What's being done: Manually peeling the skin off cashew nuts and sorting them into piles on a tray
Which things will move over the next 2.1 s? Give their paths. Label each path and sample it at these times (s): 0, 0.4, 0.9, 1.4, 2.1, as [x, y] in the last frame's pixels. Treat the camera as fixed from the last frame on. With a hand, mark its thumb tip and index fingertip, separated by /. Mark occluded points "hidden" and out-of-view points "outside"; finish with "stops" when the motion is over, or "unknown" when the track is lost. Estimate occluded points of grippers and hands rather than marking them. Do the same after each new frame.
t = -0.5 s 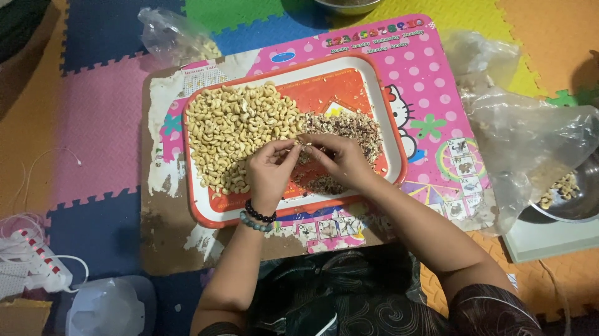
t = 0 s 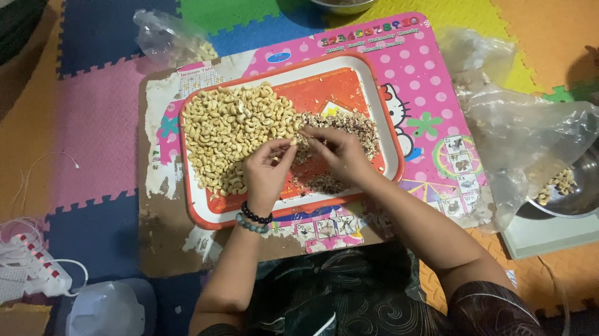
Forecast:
small peeling blade: [303, 134] [301, 139] [329, 110] [332, 107] [329, 105]
left hand: [294, 148]/[290, 141] [291, 149]/[288, 140] [241, 138]/[229, 118] [263, 133]/[262, 127] [218, 107]/[223, 102]
right hand: [310, 143]/[303, 133] [304, 145]/[299, 136] [329, 120]/[327, 110] [333, 114]/[330, 106] [331, 113]/[329, 108]

